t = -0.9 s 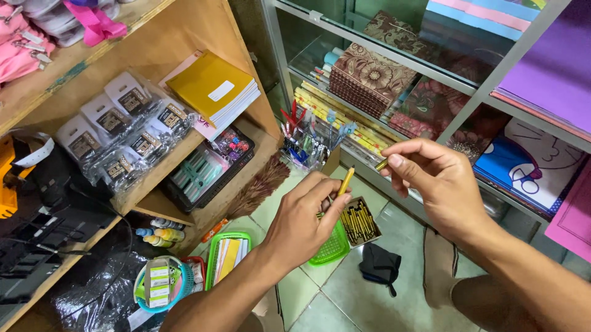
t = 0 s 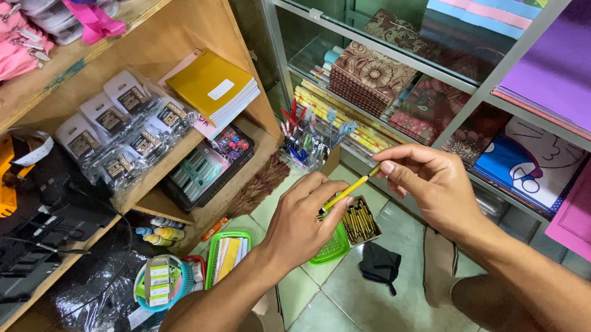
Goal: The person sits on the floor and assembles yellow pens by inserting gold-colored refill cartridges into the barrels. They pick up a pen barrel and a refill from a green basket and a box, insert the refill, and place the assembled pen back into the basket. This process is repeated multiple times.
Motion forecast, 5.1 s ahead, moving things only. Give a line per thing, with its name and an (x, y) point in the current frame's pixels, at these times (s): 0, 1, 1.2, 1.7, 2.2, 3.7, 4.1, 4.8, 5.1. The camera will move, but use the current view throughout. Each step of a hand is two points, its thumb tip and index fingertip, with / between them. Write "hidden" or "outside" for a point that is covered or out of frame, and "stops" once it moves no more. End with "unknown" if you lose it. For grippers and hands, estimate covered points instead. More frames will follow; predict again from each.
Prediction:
yellow pen barrel: (344, 194) (347, 201) (344, 197) (326, 175) (366, 209) (316, 182) (341, 197) (346, 199) (347, 199)
black and gold pen cap: (375, 170) (359, 199) (357, 192) (334, 169) (375, 206) (422, 160) hidden hidden hidden
left hand: (347, 201)/(345, 188) (346, 209)/(348, 196) (343, 204)/(347, 188) (327, 181)/(332, 184) (366, 218)/(365, 203) (326, 188)/(323, 178) (349, 207)/(345, 194) (350, 211)/(350, 196) (351, 211)/(351, 196)
right hand: (387, 166)/(375, 158) (369, 202)/(362, 200) (369, 203)/(358, 186) (373, 205)/(369, 189) (382, 214)/(378, 199) (429, 156)/(430, 152) (375, 202)/(368, 186) (377, 201)/(376, 188) (383, 199)/(380, 190)

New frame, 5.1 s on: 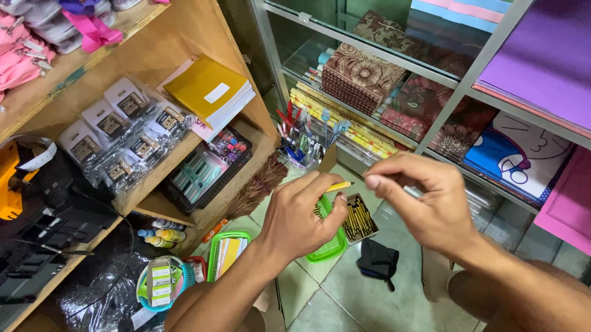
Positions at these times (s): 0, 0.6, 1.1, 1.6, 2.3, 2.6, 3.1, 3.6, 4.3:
yellow pen barrel: (337, 186) (339, 183) (340, 183) (342, 184) (344, 187) (345, 191) (331, 179) (327, 195) (317, 236)
black and gold pen cap: hidden (377, 166) (374, 172) (368, 178) (357, 183) (354, 189) (349, 170) (344, 182) (323, 234)
left hand: (341, 197)/(340, 184) (335, 191)/(341, 177) (336, 190)/(342, 176) (340, 192)/(342, 178) (341, 195)/(346, 182) (344, 199)/(348, 182) (335, 185)/(338, 170) (337, 197)/(334, 184) (309, 233)/(310, 234)
right hand: (370, 186)/(368, 178) (383, 171)/(371, 158) (379, 179)/(376, 168) (373, 186)/(370, 172) (367, 188)/(363, 178) (361, 193)/(356, 186) (398, 150)/(398, 168) (368, 186)/(367, 174) (372, 198)/(372, 181)

